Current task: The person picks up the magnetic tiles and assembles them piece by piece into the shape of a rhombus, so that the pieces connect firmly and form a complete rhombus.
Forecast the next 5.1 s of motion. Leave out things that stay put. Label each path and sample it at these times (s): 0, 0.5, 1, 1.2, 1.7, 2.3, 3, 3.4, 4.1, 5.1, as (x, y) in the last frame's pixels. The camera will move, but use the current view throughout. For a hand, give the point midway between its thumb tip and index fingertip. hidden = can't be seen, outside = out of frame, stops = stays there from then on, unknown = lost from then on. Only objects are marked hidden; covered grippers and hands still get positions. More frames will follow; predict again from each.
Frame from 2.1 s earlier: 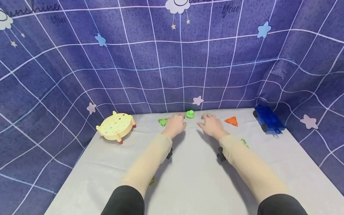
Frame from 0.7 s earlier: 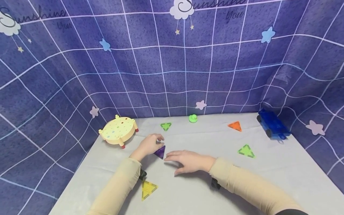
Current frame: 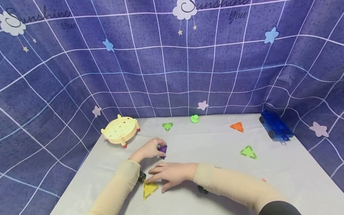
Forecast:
purple triangular tile: (163, 150) (163, 149) (163, 150) (163, 150) (164, 149) (167, 144) (177, 141) (184, 141) (191, 141) (196, 140)
yellow triangular tile: (149, 189) (151, 190) (167, 178) (176, 173) (195, 157) (201, 150) (202, 149) (200, 148) stops
left hand: (162, 151) (163, 151) (161, 152) (160, 153) (161, 152) (164, 147) (172, 142) (180, 142) (187, 142) (191, 143)
right hand: (150, 188) (148, 191) (163, 180) (172, 174) (192, 158) (197, 151) (198, 150) (198, 147) (196, 146) (199, 147)

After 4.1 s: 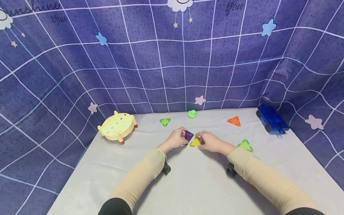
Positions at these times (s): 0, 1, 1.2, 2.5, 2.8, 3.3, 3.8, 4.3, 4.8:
green triangular tile: (165, 122) (165, 122) (165, 122) (165, 122) (165, 121) (164, 123) (168, 130) (174, 137) (181, 139)
left hand: (184, 138) (189, 138) (189, 137) (165, 125) (158, 122) (160, 124) (162, 130) (171, 137) (178, 139)

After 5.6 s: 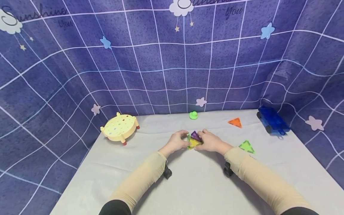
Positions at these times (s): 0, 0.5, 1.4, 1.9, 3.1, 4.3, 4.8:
purple triangular tile: (195, 136) (195, 138) (175, 136) stops
yellow triangular tile: (194, 143) (194, 143) (175, 142) stops
green triangular tile: (189, 140) (189, 140) (170, 140) stops
green triangular tile: (246, 146) (246, 146) (243, 145) (242, 144) (206, 150) stops
left hand: (187, 139) (187, 141) (169, 141) (165, 142) (176, 161) (200, 148) (203, 150)
right hand: (193, 143) (193, 144) (221, 142) (235, 145) (202, 152) (251, 172) (258, 179)

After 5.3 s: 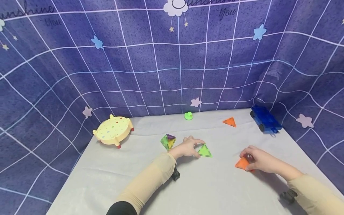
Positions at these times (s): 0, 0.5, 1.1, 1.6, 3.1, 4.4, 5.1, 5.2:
orange triangular tile: (243, 164) (224, 152) (212, 144) (207, 144) (206, 145) (197, 141) stops
orange triangular tile: (230, 122) (230, 122) (230, 122) (230, 122) (230, 122) (225, 122) (222, 129) (221, 130)
left hand: (199, 151) (198, 151) (197, 153) (196, 153) (197, 153) (195, 146) (195, 143) (194, 143)
right hand: (239, 164) (221, 151) (209, 144) (206, 142) (207, 152) (222, 123) (219, 128) (217, 130)

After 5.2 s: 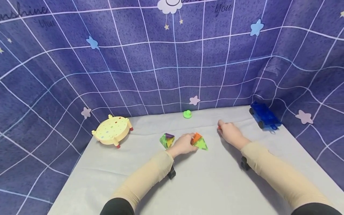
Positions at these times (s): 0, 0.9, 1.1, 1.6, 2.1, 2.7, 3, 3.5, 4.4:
purple triangular tile: (169, 136) (169, 136) (169, 136) (169, 136) (169, 136) (169, 136) (169, 136) (174, 137) (183, 140)
yellow triangular tile: (170, 142) (170, 142) (170, 142) (170, 142) (170, 142) (170, 142) (170, 142) (177, 143) (188, 145)
green triangular tile: (163, 140) (163, 140) (163, 140) (163, 140) (163, 140) (163, 140) (164, 141) (172, 143) (183, 145)
green triangular tile: (202, 144) (201, 144) (201, 144) (202, 144) (201, 145) (201, 145) (199, 145) (198, 145) (192, 144)
orange triangular tile: (219, 128) (208, 137) (206, 137) (206, 138) (206, 139) (205, 141) (206, 143) (205, 143) (197, 143)
left hand: (193, 142) (193, 141) (194, 142) (193, 143) (180, 157) (155, 148) (160, 140) (169, 143) (178, 145)
right hand: (216, 128) (200, 138) (199, 138) (199, 138) (199, 138) (202, 142) (201, 144) (200, 145) (194, 144)

